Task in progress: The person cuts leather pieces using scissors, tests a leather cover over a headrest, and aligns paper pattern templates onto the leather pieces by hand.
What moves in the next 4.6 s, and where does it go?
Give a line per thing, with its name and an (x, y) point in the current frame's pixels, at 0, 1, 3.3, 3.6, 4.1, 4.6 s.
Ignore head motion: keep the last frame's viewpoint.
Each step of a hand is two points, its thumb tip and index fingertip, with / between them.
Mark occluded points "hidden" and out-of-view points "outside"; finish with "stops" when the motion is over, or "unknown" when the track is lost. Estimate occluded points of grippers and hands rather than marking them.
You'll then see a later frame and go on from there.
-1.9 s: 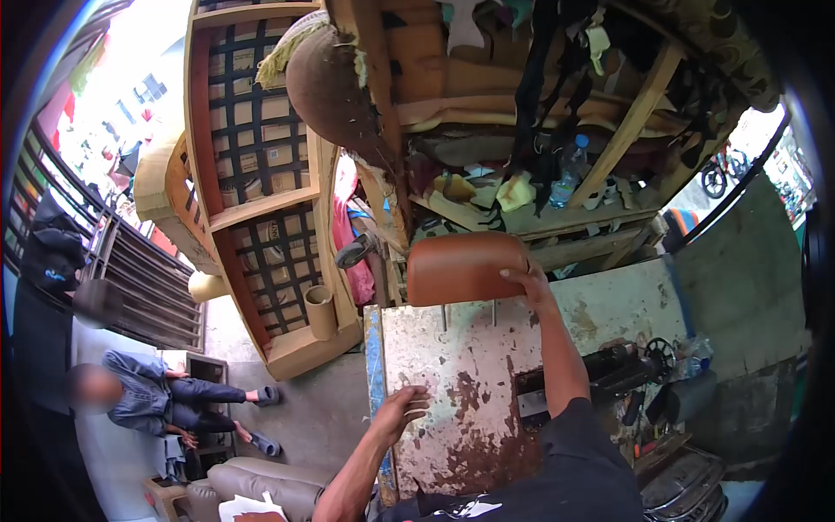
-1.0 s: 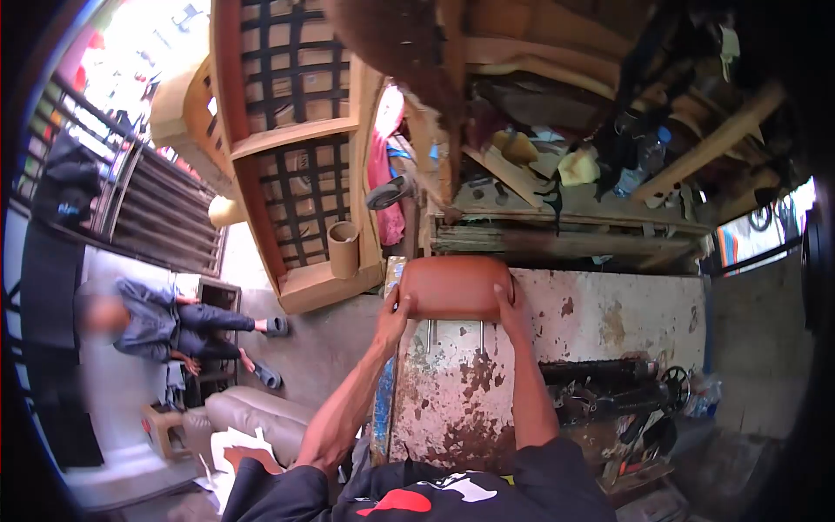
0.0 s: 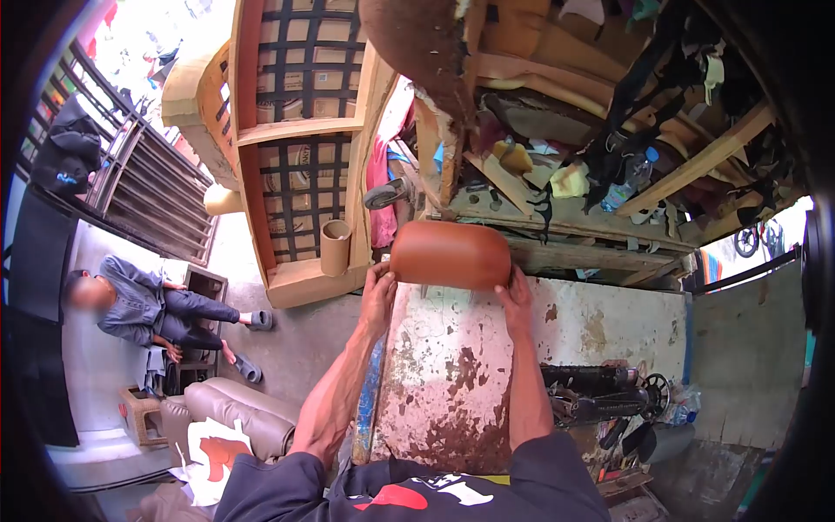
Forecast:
brown leather headrest: (450, 254) (471, 256) (480, 256) stops
left hand: (392, 276)/(393, 264) (424, 272)/(417, 257) (223, 456)/(215, 458) (218, 453)/(208, 458) (212, 451)/(214, 449) (232, 455)/(231, 456)
right hand: (496, 287)/(510, 262) (512, 271)/(522, 260) outside (193, 490)/(197, 483) (231, 480)/(226, 469) (252, 487)/(247, 476)

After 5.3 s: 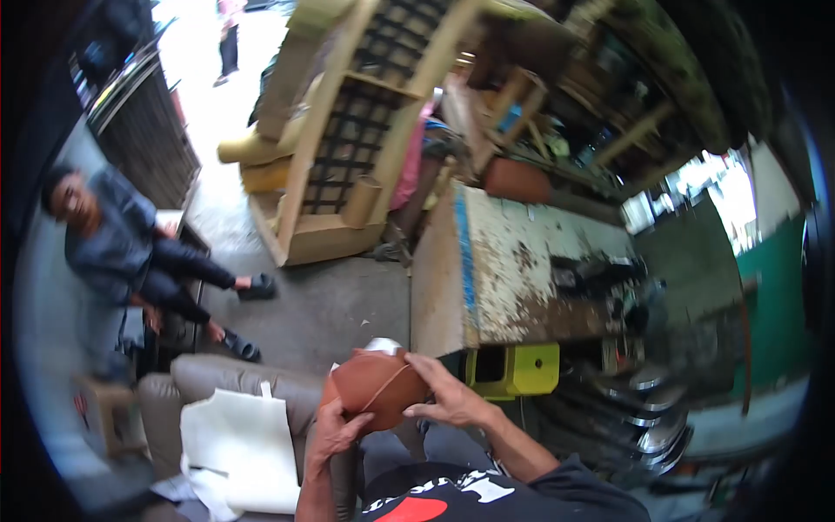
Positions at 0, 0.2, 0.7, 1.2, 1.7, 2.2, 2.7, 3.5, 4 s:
stack of brown leather pieces: (376, 388) (460, 374) (560, 329) (543, 304) (543, 304) (543, 304) (543, 304) hidden hidden
large white-backed leather panel: (377, 431) (412, 416) (523, 352) (493, 302) stops
left hand: (368, 415)/(361, 399) (454, 393)/(453, 377) (555, 305)/(548, 296) (434, 383)/(425, 383) (433, 371)/(428, 374) (421, 386)/(419, 388) (392, 410)/(394, 410) (428, 482)/(417, 463) (459, 451)/(462, 434)
right hand: (409, 413)/(412, 356) (494, 394)/(508, 343) (593, 323)/(587, 324) (507, 412)/(508, 418) (511, 432)/(507, 431) (471, 472)/(465, 472) (516, 452)/(513, 449) (471, 480)/(468, 480) (479, 469)/(486, 465)

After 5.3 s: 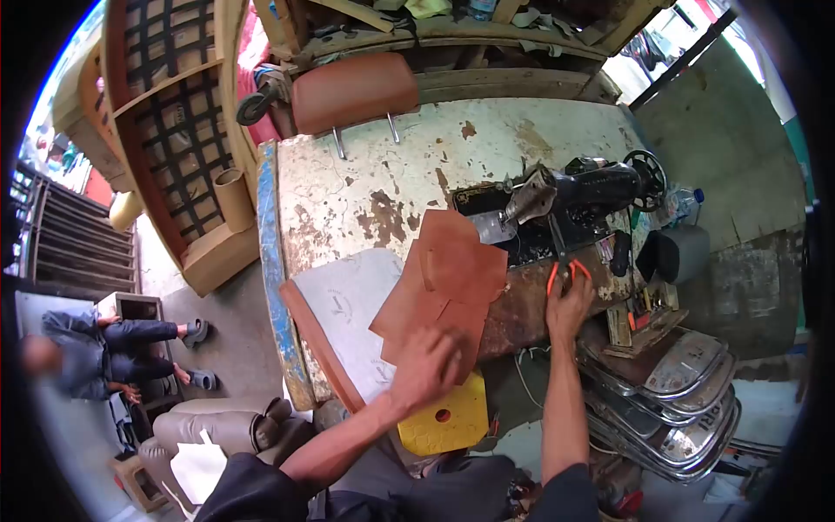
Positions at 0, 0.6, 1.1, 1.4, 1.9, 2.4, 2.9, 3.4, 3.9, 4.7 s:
stack of brown leather pieces: (437, 290) (443, 284) (440, 284) (442, 290) (416, 294) (401, 310) stops
small oval leather piece: hidden hidden hidden hidden hidden (450, 279) (466, 309) (457, 325) (469, 345) (490, 358)
orange-handled scissors: (564, 261) (564, 258) (564, 261) (567, 264) (567, 264) (566, 266) (553, 328) (509, 351) (516, 341) (506, 357)
left hand: (454, 362)/(461, 341) (439, 339)/(446, 309) (433, 343)/(444, 315) (438, 332)/(446, 308) (459, 312)/(459, 289) (470, 319)/(467, 309) (469, 345)/(472, 339) (489, 393)/(489, 385) (485, 378)/(485, 364) (493, 352)/(494, 341)
right hand: (557, 283)/(573, 268) (562, 276)/(574, 267) (559, 279)/(571, 269) (519, 296)/(524, 286) (556, 291)/(558, 293) (559, 288)/(570, 270) (557, 348)/(565, 316) (511, 359)/(515, 333) (498, 360)/(500, 325) (514, 357)/(520, 340)

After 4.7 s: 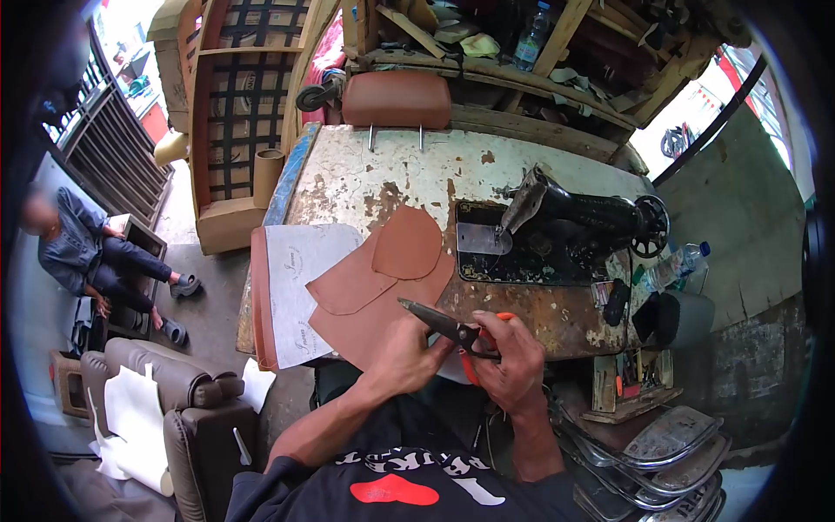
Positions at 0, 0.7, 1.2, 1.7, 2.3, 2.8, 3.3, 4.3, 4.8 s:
stack of brown leather pieces: (378, 281) (378, 281) (378, 281) (378, 281) (378, 281) (378, 281) (378, 281) (378, 281) (384, 260)
small oval leather piece: (450, 359) (415, 360) (417, 356) (420, 353) (457, 336) (420, 306) (434, 299) (501, 290) (501, 290)
large white-backed leather panel: (295, 291) (295, 291) (295, 291) (295, 291) (295, 291) (295, 291) (295, 291) (296, 284) (301, 272)
orange-handled scissors: (463, 335) (557, 296) (471, 328) (493, 328) (540, 302) stops
left hand: (452, 338)/(457, 328) (428, 321)/(428, 316) (407, 295)/(426, 304) (409, 297)/(426, 305) (410, 317)/(398, 304) (407, 313)/(405, 296) (420, 325)/(420, 298) (262, 334)/(253, 318) (275, 348)/(276, 349)
right hand: (474, 345)/(480, 312) (539, 305)/(562, 282) (469, 344)/(472, 308) (492, 332)/(499, 298) (455, 332)/(457, 320) (410, 341)/(416, 304) (426, 316)/(432, 300) (415, 311)/(428, 272) (395, 279)/(408, 239)

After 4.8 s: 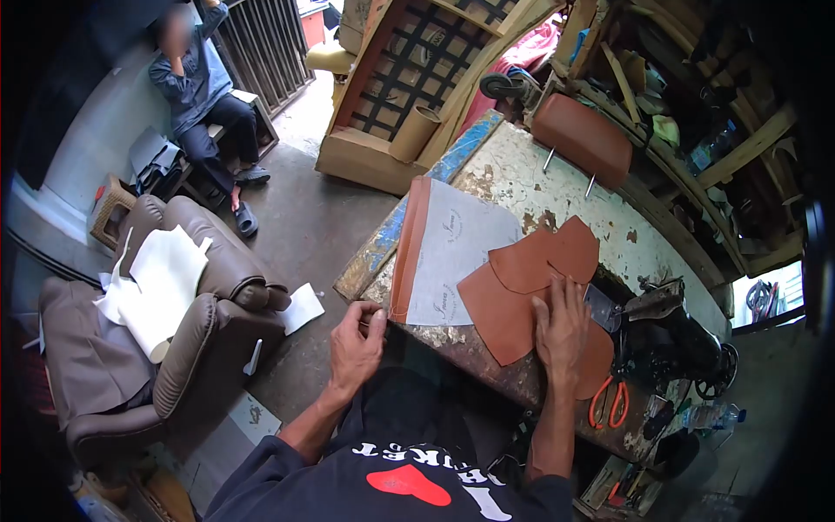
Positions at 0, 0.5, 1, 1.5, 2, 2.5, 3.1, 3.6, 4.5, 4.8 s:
stack of brown leather pieces: (526, 284) (579, 256) (593, 260) stops
large white-backed leather panel: (446, 252) (455, 271) (457, 282) (457, 282) (459, 287) (456, 294) (459, 302) (456, 308) (452, 314) (450, 318)
orange-handled scissors: (612, 389) (612, 389) (611, 388) (612, 394) (498, 422) (459, 415) (457, 409) (451, 402) (442, 396) (438, 398)
left hand: (381, 309)/(378, 308) (406, 332)/(408, 330) (391, 330)/(396, 336) (402, 376)/(398, 375) (421, 351)/(428, 353) (428, 365)/(433, 367) (431, 382)/(438, 380) (425, 368)/(432, 368) (412, 351)/(421, 352) (404, 341)/(412, 343)
right hand: (525, 306)/(552, 276) (547, 308)/(557, 282) (602, 388)/(617, 376) (610, 399)/(630, 384) (483, 433)/(521, 412) (441, 432)/(477, 407) (441, 427)/(472, 407) (434, 421)/(467, 403) (423, 415)/(457, 395) (418, 421)/(449, 402)

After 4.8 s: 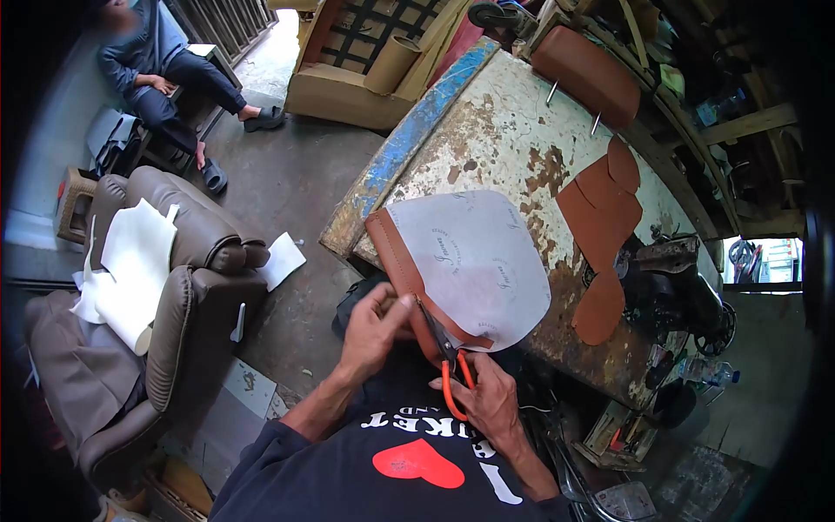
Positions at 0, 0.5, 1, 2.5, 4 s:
large white-backed leather panel: (461, 269) (455, 266) (448, 262) (440, 251) (350, 182)
orange-handled scissors: (451, 359) (446, 351) (436, 342) (429, 331) (582, 308)
left hand: (409, 298)/(417, 299) (408, 300)/(417, 300) (394, 289)/(404, 287) (380, 273)/(385, 275) (220, 204)/(219, 173)
right hand: (432, 387)/(464, 362) (427, 378)/(461, 356) (419, 371)/(454, 348) (406, 355)/(438, 323) (679, 395)/(704, 396)

